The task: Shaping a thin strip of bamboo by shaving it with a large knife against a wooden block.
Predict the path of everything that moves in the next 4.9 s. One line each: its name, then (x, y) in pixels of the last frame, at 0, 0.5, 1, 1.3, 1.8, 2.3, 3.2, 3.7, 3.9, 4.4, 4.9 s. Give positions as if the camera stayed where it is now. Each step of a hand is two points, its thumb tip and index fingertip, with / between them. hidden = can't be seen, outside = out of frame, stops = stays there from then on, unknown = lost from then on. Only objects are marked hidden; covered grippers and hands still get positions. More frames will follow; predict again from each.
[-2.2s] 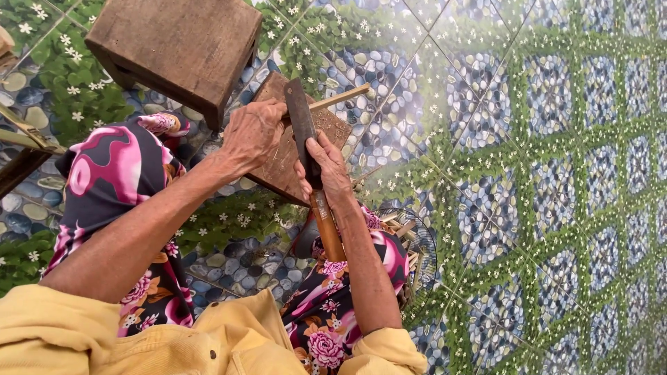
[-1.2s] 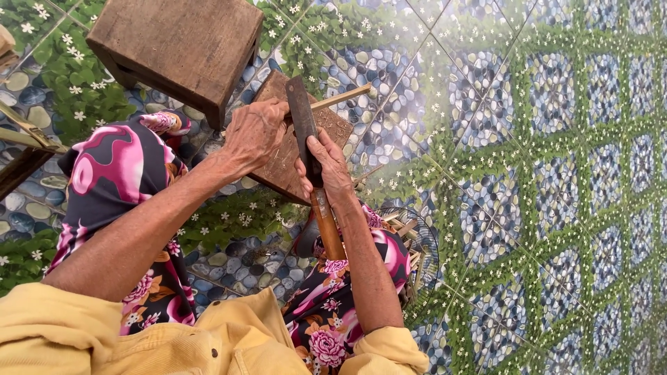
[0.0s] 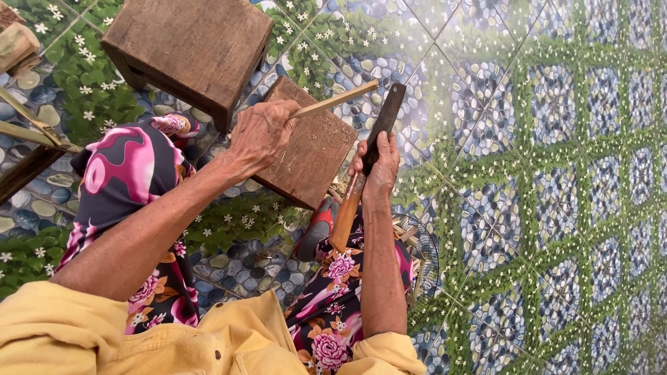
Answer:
large knife with wooden handle: (366, 166) (362, 166) (357, 165) (348, 165) (352, 164) (360, 164) (332, 167) (336, 166) (338, 165) (337, 165) (353, 162)
thin bamboo strip: (316, 108) (317, 110) (318, 114) (318, 114) (323, 119) (332, 120) (314, 113) stops
left hand: (296, 118)/(292, 125) (297, 120)/(293, 126) (300, 123)/(296, 127) (299, 123)/(298, 125) (306, 129)/(300, 130) (310, 130)/(301, 127) (296, 109)/(289, 124) stops
right hand: (382, 132)/(376, 132) (377, 134)/(371, 134) (369, 134)/(362, 130) (354, 135)/(352, 122) (359, 133)/(360, 120) (369, 133)/(372, 119) (334, 141)/(323, 137) (336, 141)/(327, 140) (338, 138)/(329, 138) (336, 142)/(328, 140) (357, 133)/(350, 126)

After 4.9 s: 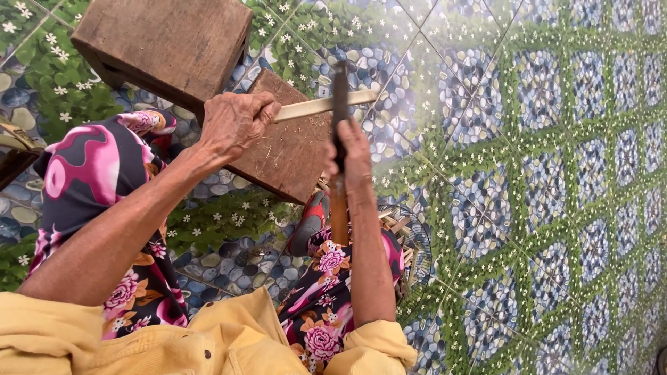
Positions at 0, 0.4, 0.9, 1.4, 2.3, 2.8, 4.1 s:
large knife with wooden handle: (339, 153) (358, 153) (347, 153) (312, 162) (318, 157) (326, 155) (326, 155)
thin bamboo strip: (298, 109) (299, 122) (286, 73) (239, 58) (299, 108) (302, 100) (302, 105)
left hand: (277, 105)/(267, 117) (289, 120)/(282, 126) (260, 65)/(257, 64) (250, 64)/(257, 68) (286, 106)/(279, 120) (276, 99)/(269, 118) (284, 120)/(269, 125)
right hand: (341, 124)/(335, 117) (366, 119)/(360, 109) (356, 126)/(356, 110) (306, 147)/(305, 116) (320, 131)/(316, 111) (330, 130)/(320, 125) (325, 126)/(313, 123)

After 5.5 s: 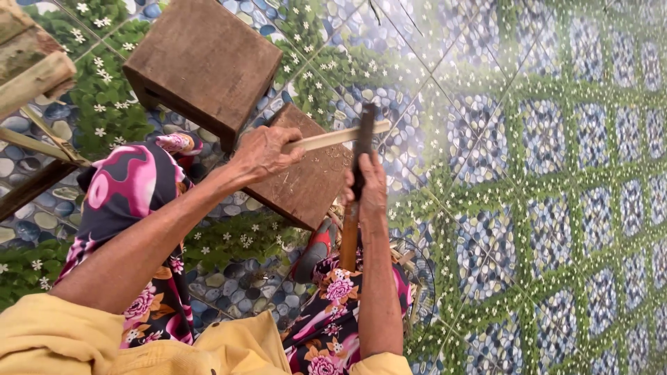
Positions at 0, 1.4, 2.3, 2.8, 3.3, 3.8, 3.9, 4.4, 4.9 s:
large knife with wooden handle: (357, 184) (360, 187) (340, 188) (324, 195) (351, 187) (350, 190) (329, 190) (358, 185) (321, 192)
thin bamboo strip: (322, 141) (305, 136) (313, 135) (322, 134) (320, 138) (321, 143) (326, 143) (317, 118) (321, 116)
left hand: (302, 151)/(299, 151) (288, 149)/(295, 134) (296, 146)/(303, 131) (300, 142)/(306, 135) (297, 146)/(298, 146) (298, 148)/(286, 155) (300, 149)/(289, 156) (293, 128)/(293, 138) (293, 131)/(308, 119)
right hand: (366, 157)/(362, 149) (367, 159)/(363, 149) (344, 163)/(338, 154) (325, 172)/(316, 167) (355, 162)/(349, 157) (352, 162)/(345, 159) (328, 170)/(320, 163) (368, 162)/(358, 153) (322, 170)/(313, 164)

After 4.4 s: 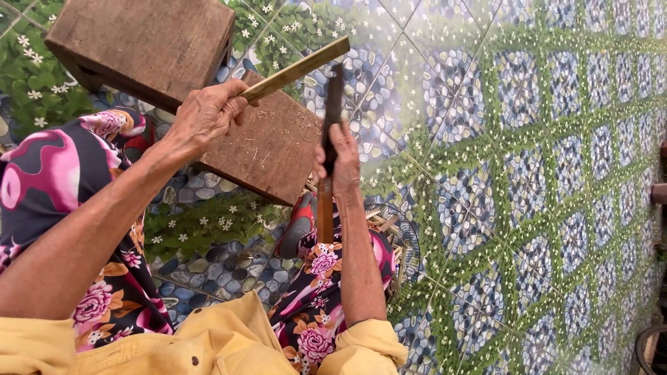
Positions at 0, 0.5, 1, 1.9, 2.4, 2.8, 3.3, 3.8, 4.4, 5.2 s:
large knife with wooden handle: (328, 154) (289, 165) (285, 164) (301, 155) (314, 151) (337, 145) (305, 154) (317, 148) (311, 152) (341, 148)
thin bamboo strip: (273, 83) (277, 80) (283, 92) (290, 96) (286, 109) (283, 115) (282, 106) (292, 111) (289, 115) (277, 127)
left hand: (248, 97)/(250, 109) (248, 101)/(264, 85) (263, 106)/(271, 110) (256, 113)/(270, 103) (253, 118)/(269, 107) (249, 122)/(266, 112) (263, 135)/(276, 104) (263, 135)/(280, 112) (264, 136)/(281, 115) (258, 138)/(276, 121)
right hand: (336, 128)/(324, 119) (287, 141)/(277, 136) (283, 140)/(274, 147) (299, 130)/(294, 143) (314, 126)/(308, 132) (340, 120)/(333, 130) (304, 130)/(300, 137) (319, 125)/(311, 133) (313, 126)/(305, 137) (344, 118)/(338, 128)

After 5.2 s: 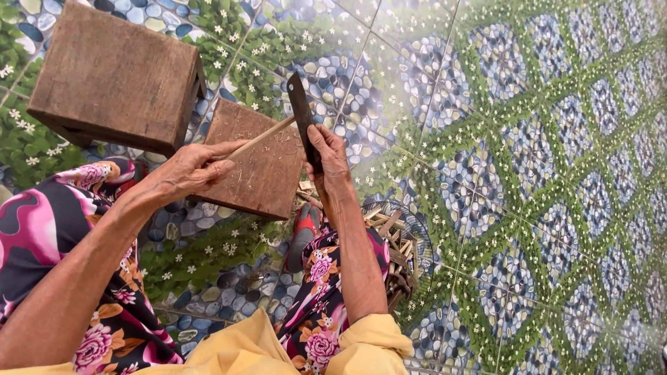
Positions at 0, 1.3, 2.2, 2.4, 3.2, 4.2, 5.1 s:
large knife with wooden handle: (313, 154) (282, 181) (273, 204) (262, 210) (261, 202) (275, 191) (278, 186)
thin bamboo strip: (246, 147) (232, 118) (267, 137) (263, 142) (253, 120) hidden hidden
left hand: (230, 161)/(245, 141) (221, 132)/(230, 137) (244, 155)/(247, 166) (234, 157)/(230, 170) (232, 140)/(233, 154) (73, 258)/(85, 217) (80, 176)/(99, 177)
right hand: (309, 126)/(306, 136) (279, 155)/(278, 149) (263, 174)/(261, 147) (253, 181)/(250, 155) (255, 174)/(254, 144) (275, 159)/(277, 141) (279, 155)/(281, 138)

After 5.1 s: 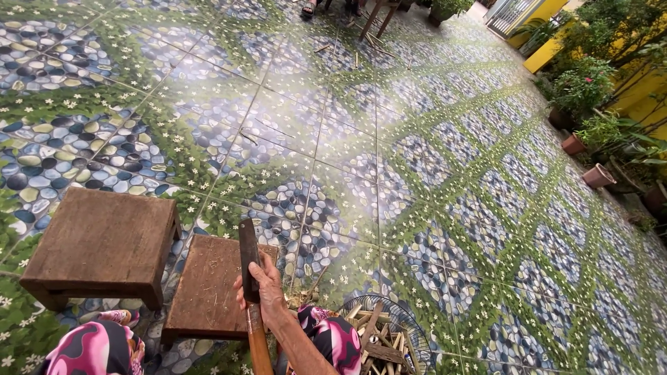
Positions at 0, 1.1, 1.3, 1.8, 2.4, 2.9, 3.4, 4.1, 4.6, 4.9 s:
large knife with wooden handle: (251, 292) (265, 287) (261, 288) (242, 294) (246, 291) (245, 287) (247, 286) (241, 286) (260, 270) (265, 267)
thin bamboo strip: hidden (216, 240) (218, 242) (235, 248) (238, 248) (237, 251) (233, 254) (224, 256) stops
left hand: (73, 321)/(88, 321) (209, 259)/(219, 257) (211, 259)/(218, 262) (218, 272)/(212, 285) (220, 260)/(217, 276) (216, 263)/(210, 282) (211, 265)/(203, 285) (209, 268)/(206, 277) stops
right hand: (249, 264)/(250, 251) (268, 255)/(266, 253) (258, 261)/(256, 253) (232, 274)/(232, 245) (240, 272)/(232, 270) (238, 271)/(232, 278) (238, 270)/(236, 282) (238, 269)/(233, 275) (253, 255)/(248, 259) (260, 250)/(255, 255)

